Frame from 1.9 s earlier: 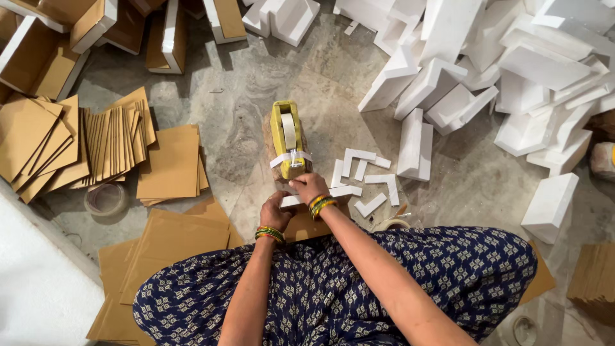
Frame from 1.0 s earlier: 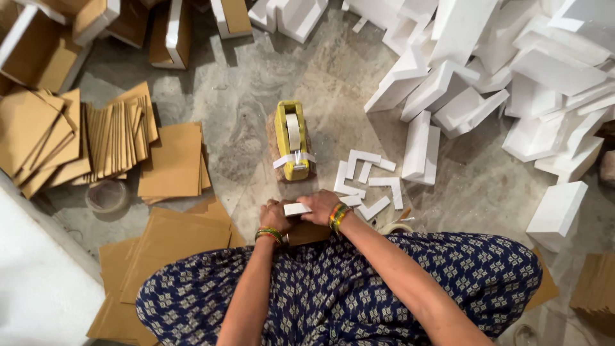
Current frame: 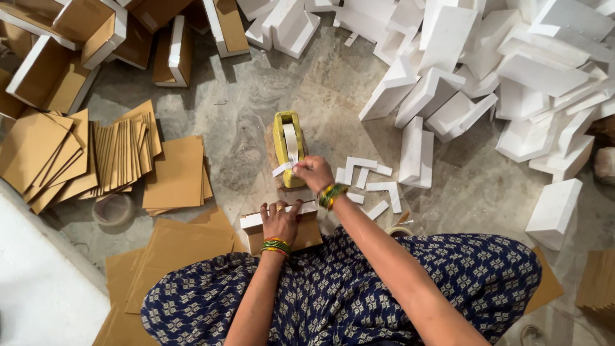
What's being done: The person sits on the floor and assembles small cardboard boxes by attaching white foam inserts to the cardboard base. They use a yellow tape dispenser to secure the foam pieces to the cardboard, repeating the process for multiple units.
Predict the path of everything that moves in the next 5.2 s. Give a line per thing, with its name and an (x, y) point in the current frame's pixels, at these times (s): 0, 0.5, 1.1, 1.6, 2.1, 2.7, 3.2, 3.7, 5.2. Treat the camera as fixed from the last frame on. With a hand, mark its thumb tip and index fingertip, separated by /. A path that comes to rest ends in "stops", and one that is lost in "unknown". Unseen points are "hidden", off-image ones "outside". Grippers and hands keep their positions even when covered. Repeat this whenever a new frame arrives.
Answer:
foam corner piece covered with cardboard: (283, 226) (282, 226) (284, 224) (281, 221) (311, 217) (307, 217) (310, 214) (315, 219) (313, 221)
left hand: (297, 216)/(299, 201) (298, 218)/(297, 199) (306, 218)/(293, 203) (306, 217)/(294, 203) (330, 214)/(318, 191) (257, 193)/(276, 183) (288, 219)/(286, 202) (294, 218)/(291, 200) (302, 218)/(292, 198)
right hand: (295, 168)/(297, 167) (311, 230)/(312, 224) (317, 201)/(321, 194) (308, 197)/(306, 196) (335, 213)/(336, 198) (336, 211)/(336, 193) (331, 211)/(336, 191) (298, 157)/(298, 160) (299, 196)/(304, 195)

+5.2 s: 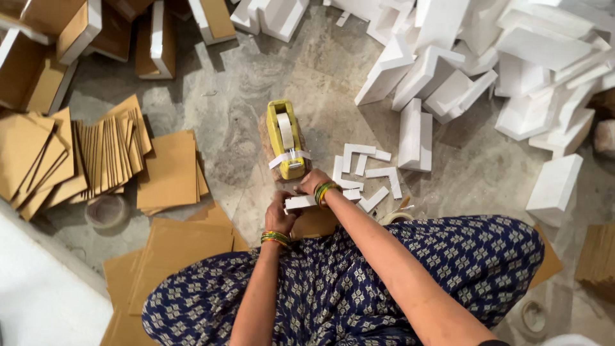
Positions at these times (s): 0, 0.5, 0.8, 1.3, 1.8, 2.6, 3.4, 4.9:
foam corner piece covered with cardboard: (312, 213) (313, 219) (325, 210) (251, 83) hidden hidden hidden hidden
white L-shaped foam piece: (383, 72) (383, 72) (383, 72) (383, 72) (382, 77) (364, 163) (301, 208) (292, 198)
small brown cardboard sheet: (168, 169) (168, 169) (168, 169) (168, 169) (168, 169) (172, 168) (227, 185) (298, 214)
small brown cardboard sheet: hidden hidden hidden hidden hidden hidden (226, 185) (199, 194)
left hand: (301, 211)/(289, 191) (304, 218)/(295, 203) (297, 217)/(280, 197) (203, 215)/(181, 199) (203, 201)/(185, 196) (204, 204)/(193, 201) (176, 192)/(180, 193) (273, 219)/(261, 205)
right hand: (296, 189)/(302, 188) (301, 190)/(308, 189) (347, 198)/(340, 181) (305, 84)/(308, 81) (387, 99)/(388, 89) (337, 185)/(343, 156) (329, 189)/(336, 170) (308, 202)/(322, 174)

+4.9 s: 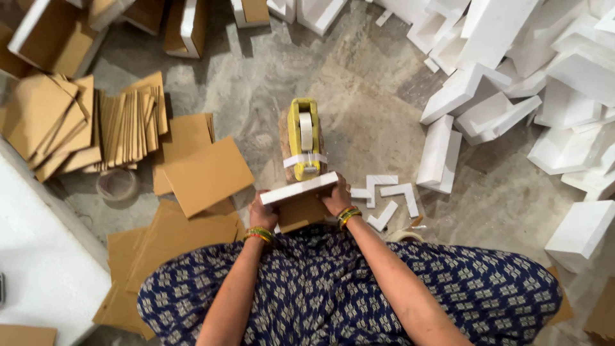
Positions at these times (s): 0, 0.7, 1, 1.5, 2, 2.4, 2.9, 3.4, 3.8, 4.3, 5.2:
white L-shaped foam piece: (300, 190) (303, 183) (301, 184) (300, 191) (301, 188) (301, 192) (316, 200) (309, 187) (301, 196) (302, 193) (318, 181)
small brown cardboard sheet: (304, 209) (308, 204) (306, 203) (302, 211) (302, 209) (301, 212) (315, 197) (307, 206) (302, 214) (303, 209) (317, 197)
left hand: (278, 209)/(268, 193) (277, 205)/(269, 192) (277, 203)/(269, 191) (278, 205)/(266, 186) (277, 203)/(266, 188) (277, 204)/(268, 192) (284, 202)/(281, 197) (278, 200)/(273, 186) (274, 202)/(271, 191) (197, 218)/(179, 198) (191, 223)/(167, 210)
right hand: (315, 197)/(333, 171) (327, 188)/(334, 174) (326, 189)/(334, 173) (324, 198)/(330, 184) (324, 198)/(331, 184) (324, 199)/(329, 185) (340, 198)/(341, 185) (335, 196)/(338, 179) (319, 203)/(317, 186) (320, 200)/(321, 184) (337, 195)/(343, 177)

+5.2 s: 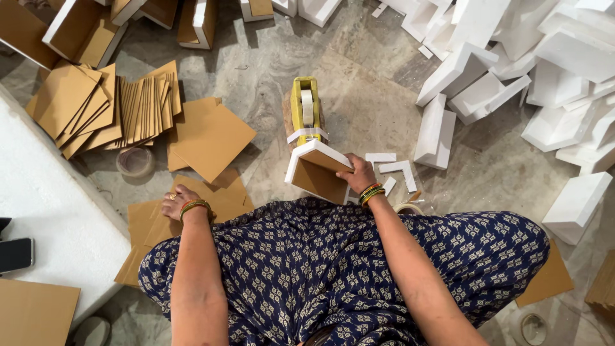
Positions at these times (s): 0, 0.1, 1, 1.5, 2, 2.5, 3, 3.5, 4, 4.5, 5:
white L-shaped foam piece: (319, 161) (321, 163) (284, 176) (266, 184) (281, 180) (293, 176) (297, 170) (292, 167) (296, 168) (297, 173) (293, 173)
small brown cardboard sheet: (319, 178) (321, 179) (288, 192) (268, 203) (283, 203) (296, 193) (303, 188) (301, 183) (304, 185) (305, 190) (307, 191)
large creased brown cardboard sheet: (197, 205) (204, 208) (245, 157) (236, 158) (270, 167) hidden hidden hidden hidden hidden hidden
left hand: (201, 205)/(179, 192) (196, 195)/(188, 189) (224, 163)/(228, 149) (239, 194)/(232, 150) (254, 194)/(257, 175) (284, 185)/(268, 172) (306, 173)/(292, 149) (306, 171)/(302, 158) (305, 170)/(302, 157) (314, 174)/(301, 162) (315, 178)/(304, 164)
right hand: (338, 174)/(343, 158) (340, 175)/(343, 158) (309, 177)/(303, 160) (292, 190)/(286, 170) (300, 190)/(306, 161) (312, 181)/(316, 164) (308, 177)/(309, 159) (311, 127)/(315, 132) (314, 182)/(317, 176) (316, 182)/(324, 178) (314, 156)/(317, 156)

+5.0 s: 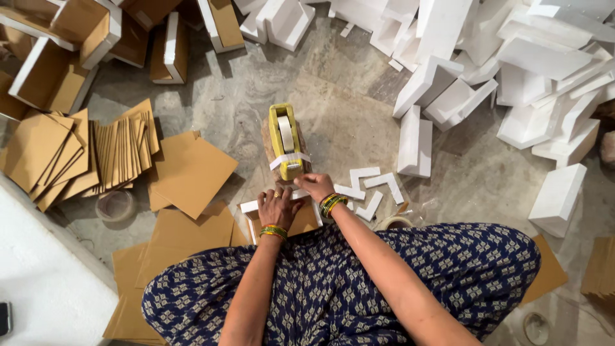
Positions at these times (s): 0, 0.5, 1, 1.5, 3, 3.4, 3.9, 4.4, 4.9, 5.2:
white L-shaped foam piece: (280, 203) (278, 203) (309, 200) (308, 203) (313, 199) (307, 201) (304, 205) (300, 178) (276, 210) (282, 211)
small brown cardboard sheet: (295, 219) (294, 219) (312, 217) (307, 222) (304, 220) (306, 219) (306, 223) (301, 191) (295, 220) (297, 225)
left hand: (302, 205)/(289, 193) (302, 206)/(288, 197) (300, 207)/(289, 186) (285, 209)/(280, 196) (289, 209)/(284, 192) (293, 209)/(283, 189) (298, 212)/(287, 190) (277, 206)/(261, 180) (278, 210)/(284, 189) (287, 210)/(296, 197)
right hand: (299, 182)/(302, 182) (306, 190)/(309, 190) (333, 201)/(324, 191) (305, 161)/(310, 160) (292, 185)/(297, 182) (292, 189)/(298, 189) (294, 200)/(301, 196) (313, 186)/(322, 180) (336, 179)/(335, 173) (293, 154)/(298, 163)

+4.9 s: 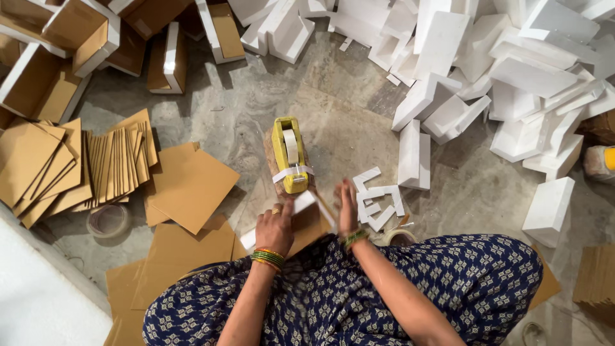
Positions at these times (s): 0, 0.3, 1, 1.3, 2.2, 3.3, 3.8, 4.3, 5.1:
white L-shaped foam piece: (283, 221) (287, 221) (284, 215) (284, 214) (284, 217) (283, 218) (281, 215) (307, 213) (302, 205)
small brown cardboard sheet: (302, 231) (302, 235) (300, 231) (299, 229) (300, 232) (300, 234) (299, 231) (320, 231) (303, 225)
left hand: (284, 220)/(290, 199) (292, 220)/(301, 207) (290, 217)/(295, 203) (290, 218)/(294, 202) (290, 219)/(294, 202) (305, 221)/(293, 205) (308, 218)/(295, 201) (314, 212)/(306, 191) (294, 171)/(289, 173)
right hand: (340, 188)/(337, 181) (296, 163)/(300, 172) (313, 228)/(319, 216) (309, 232)/(309, 225) (309, 231)/(310, 227) (294, 193)/(299, 195) (307, 199)/(315, 196) (325, 217)/(325, 204) (316, 213)/(317, 200)

